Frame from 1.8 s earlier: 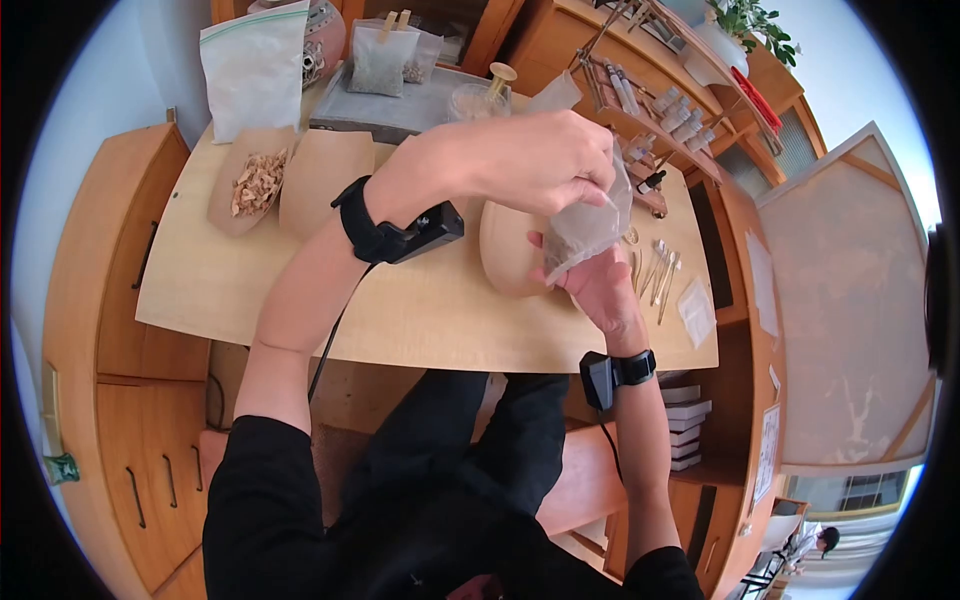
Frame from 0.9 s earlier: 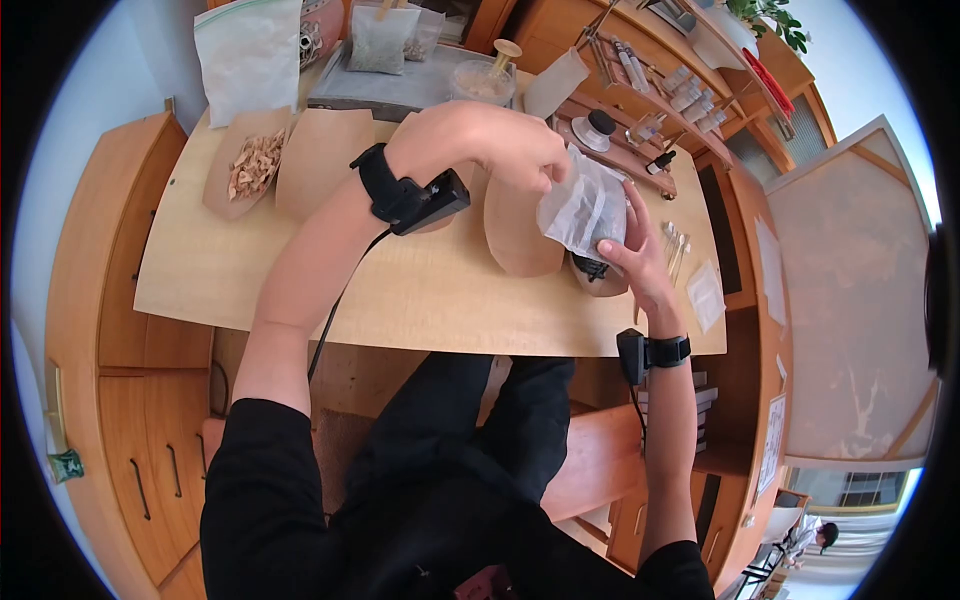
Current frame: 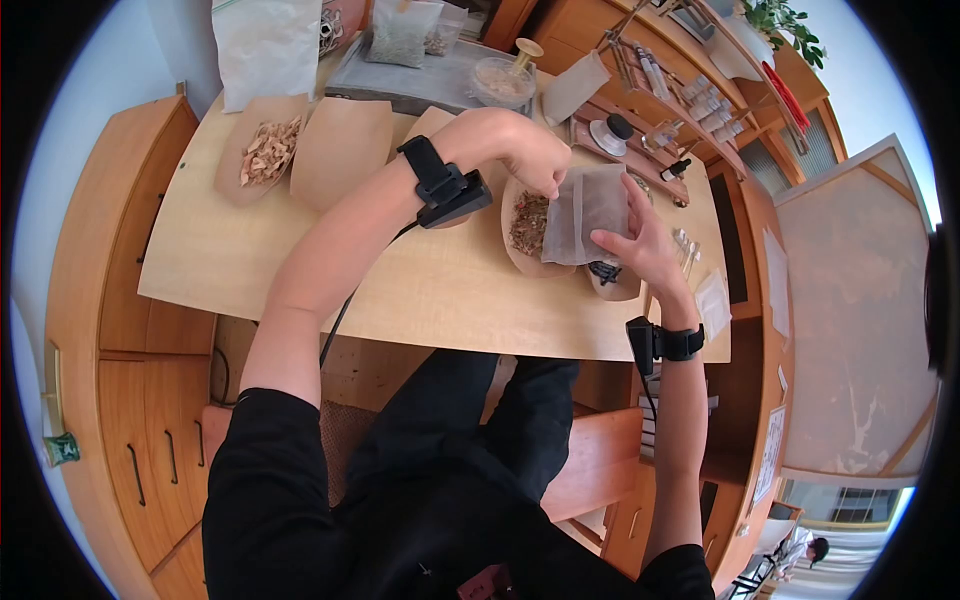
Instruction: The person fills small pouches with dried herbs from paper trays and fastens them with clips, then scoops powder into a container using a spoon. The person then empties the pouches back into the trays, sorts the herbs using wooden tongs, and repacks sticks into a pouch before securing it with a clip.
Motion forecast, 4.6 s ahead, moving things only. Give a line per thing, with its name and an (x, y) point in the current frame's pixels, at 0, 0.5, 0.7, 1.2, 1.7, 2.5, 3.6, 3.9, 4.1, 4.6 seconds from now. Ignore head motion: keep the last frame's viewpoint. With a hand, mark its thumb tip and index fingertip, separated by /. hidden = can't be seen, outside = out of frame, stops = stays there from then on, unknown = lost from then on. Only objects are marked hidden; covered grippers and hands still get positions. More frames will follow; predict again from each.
translucent pouch of mixed brown herbs: (586, 216) (584, 215) (584, 208) (578, 194) (576, 186) (578, 176) (576, 162) (581, 156) (582, 158) (594, 144)
left hand: (550, 197)/(543, 190) (544, 189)/(540, 180) (524, 176)/(527, 170) (508, 159)/(512, 158) (511, 159)/(515, 154) (541, 131)/(546, 125) (529, 129)/(529, 124) (529, 123)/(527, 118) (535, 120)/(530, 115) (551, 112)/(546, 108)
right hand: (594, 234)/(623, 177) (594, 230)/(622, 175) (594, 220)/(621, 166) (586, 208)/(611, 150) (586, 200)/(610, 140) (591, 204)/(609, 127) (591, 217)/(596, 223) (605, 207)/(607, 211) (606, 213)/(604, 219) (606, 213)/(603, 219)

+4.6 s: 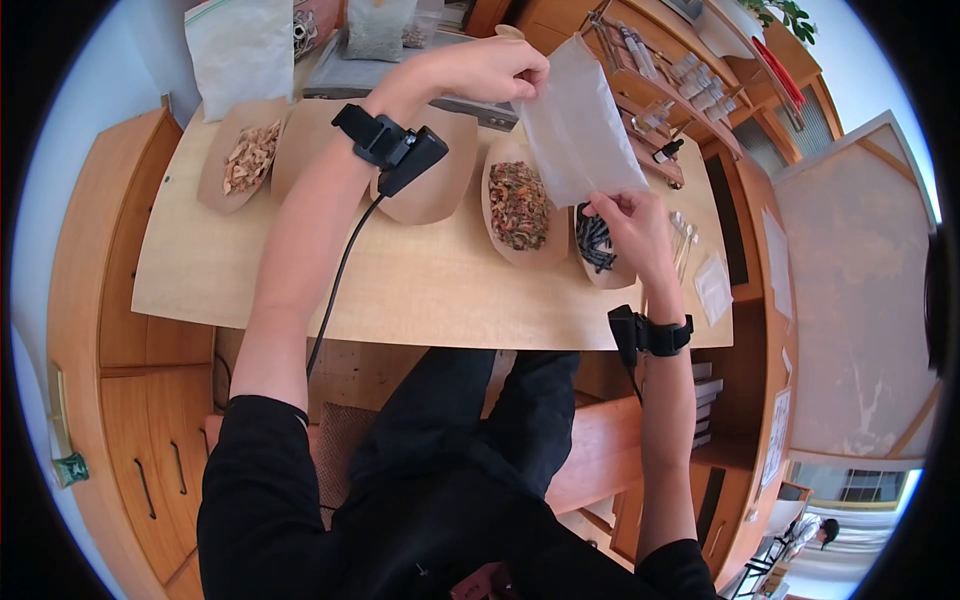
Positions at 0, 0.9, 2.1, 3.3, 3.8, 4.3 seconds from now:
translucent pouch of mixed brown herbs: (579, 127) (590, 134) (741, 259) (701, 283) stops
left hand: (532, 97)/(527, 94) (540, 94)/(519, 88) (551, 97)/(548, 93) (419, 11)/(418, 6) outside outside
right hand: (596, 199)/(594, 205) (605, 188)/(601, 201) (738, 284)/(729, 292) (694, 279)/(701, 283) stops

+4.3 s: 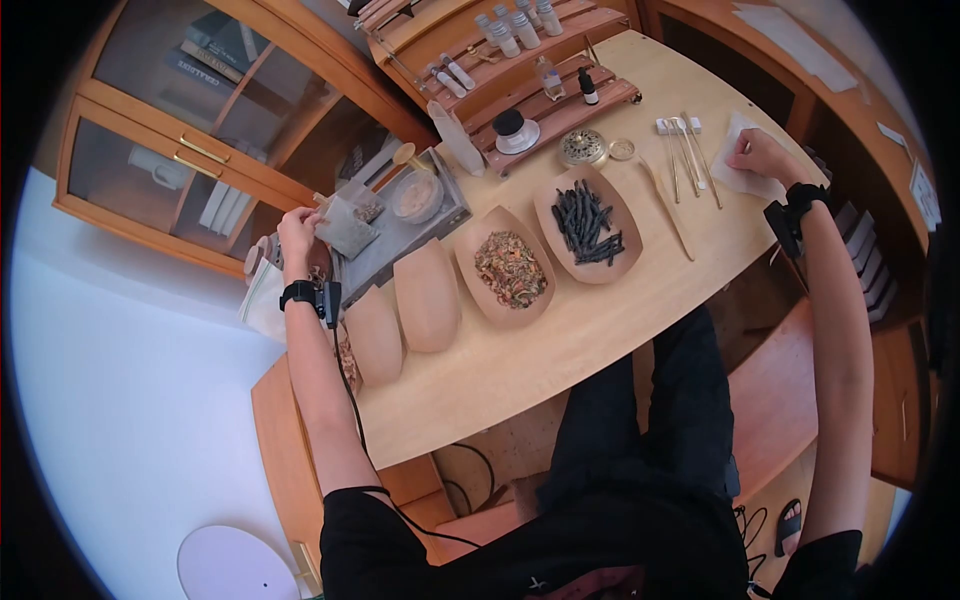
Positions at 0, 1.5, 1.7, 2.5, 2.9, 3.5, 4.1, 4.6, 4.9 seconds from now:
translucent pouch of green herbs: (343, 228) (343, 228) (343, 228) (343, 228) (343, 228) (343, 228) (346, 230) (319, 227) (325, 232)
wooden clip: (321, 207) (372, 67) (379, 56) (382, 42) stops
left hand: (314, 215)/(312, 212) (364, 86)/(376, 75) (373, 76)/(383, 66) (388, 57)/(391, 48) (385, 54)/(396, 41) (314, 173)/(319, 167) (328, 236)/(319, 226) (289, 226)/(288, 224) (283, 232)/(283, 228)

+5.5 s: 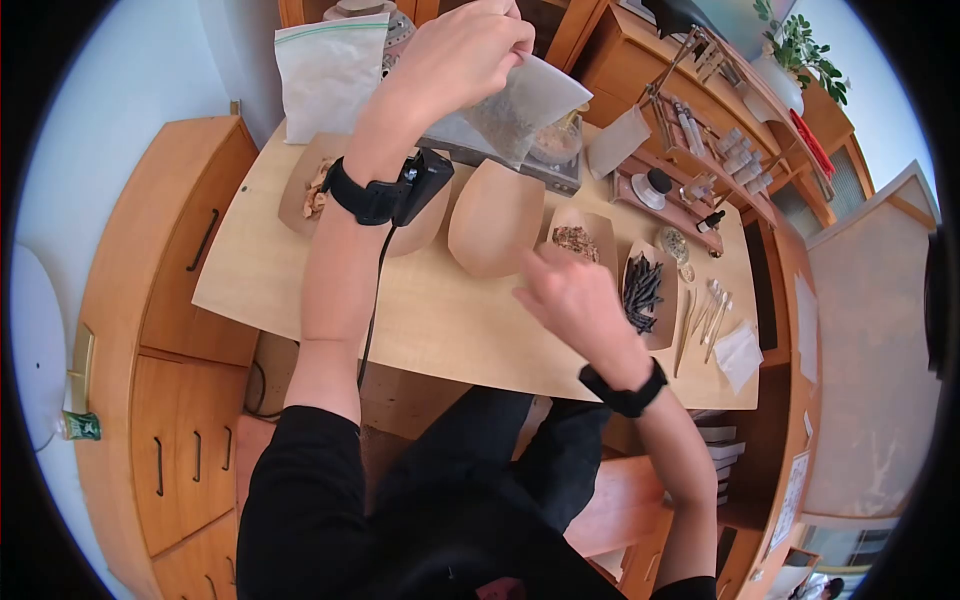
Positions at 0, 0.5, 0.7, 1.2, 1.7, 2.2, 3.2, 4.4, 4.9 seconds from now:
translucent pouch of green herbs: (523, 109) (544, 121) (550, 126) (554, 139) (589, 167) (591, 197) (607, 189) (579, 234) (575, 228)
left hand: (513, 50)/(512, 54) (533, 66)/(530, 68) (540, 72)/(537, 74) (555, 85)/(553, 84) (583, 124)/(595, 110) (619, 168)/(608, 139) (623, 121)/(597, 114) (535, 192)/(533, 180) (520, 184)/(520, 174)
right hand: (527, 287)/(524, 260) (526, 297)/(524, 291) (528, 300)/(528, 298) (585, 206)/(584, 197) (633, 143)/(617, 146) (630, 177)/(620, 174) (635, 245)/(612, 223) (626, 247)/(629, 234) (613, 225)/(625, 216)

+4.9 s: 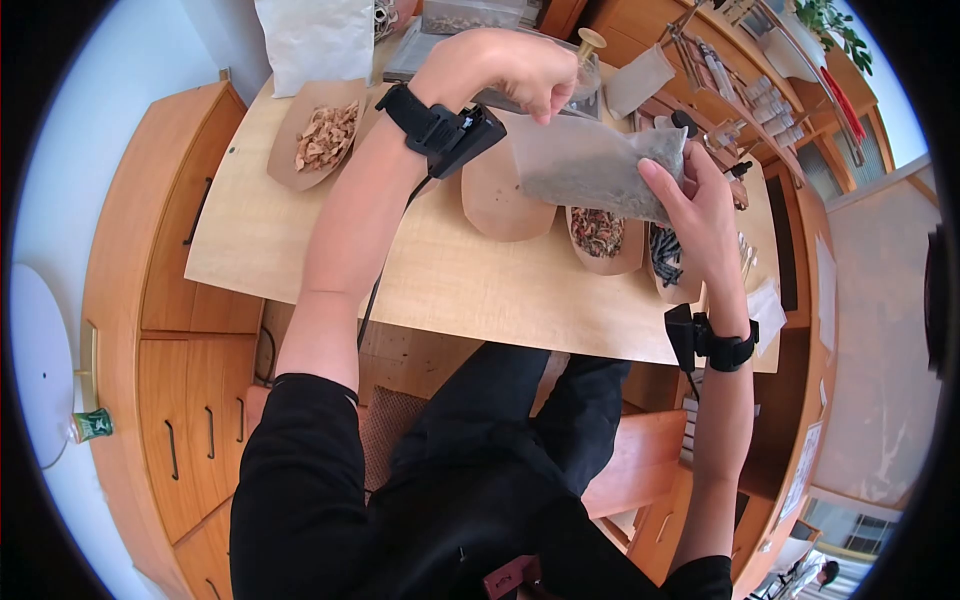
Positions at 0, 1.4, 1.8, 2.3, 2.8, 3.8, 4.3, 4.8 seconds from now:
translucent pouch of green herbs: (597, 168) (562, 147) (560, 138) (558, 140) (557, 132) (550, 119) (542, 113) (552, 104)
left hand: (535, 117)/(535, 107) (558, 115)/(555, 96) (581, 87)/(569, 75) (588, 67)/(575, 59) (569, 46)/(554, 57) (528, 25)/(522, 42) (539, 15)/(533, 34) (563, 11)/(557, 25)
right hand: (645, 162)/(656, 155) (588, 107)/(614, 104) (586, 96)/(609, 93) (572, 99)/(596, 84) (598, 127)/(607, 113) (570, 168)/(581, 156) (538, 170)/(547, 160) (544, 157)/(560, 156)

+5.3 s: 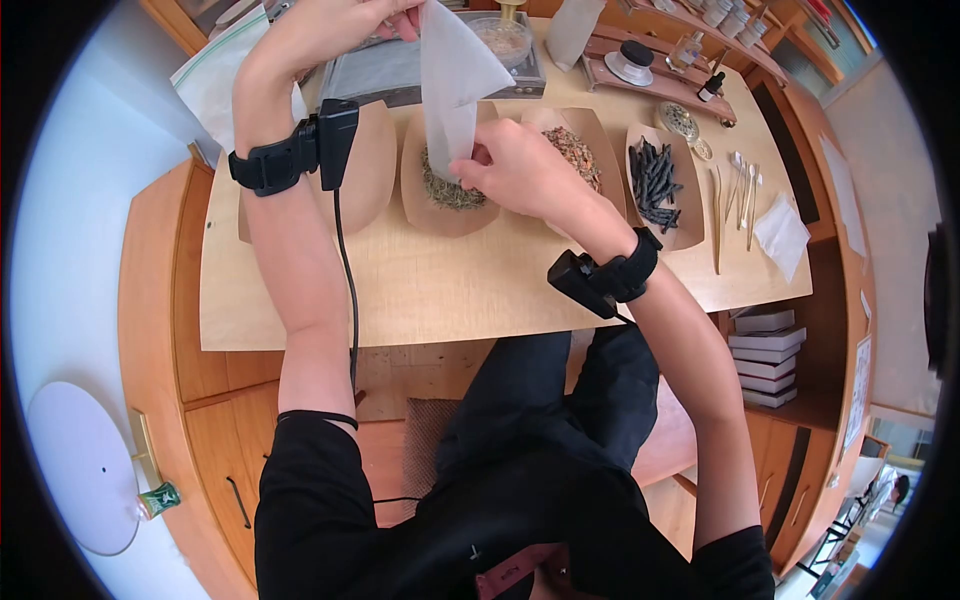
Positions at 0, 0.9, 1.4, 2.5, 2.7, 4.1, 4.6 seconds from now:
translucent pouch of green herbs: (454, 87) (468, 74) (468, 65) (449, 90) (449, 88) (437, 75) (440, 76)
left hand: outside/(422, 13) outside outside (476, 36)/outside (481, 34)/(470, 19) outside outside
right hand: (460, 166)/(471, 162) (486, 141)/(492, 139) (490, 129)/(494, 133) (501, 111)/(509, 112) (494, 112)/(501, 113) (484, 118)/(490, 115) (486, 117)/(494, 113)

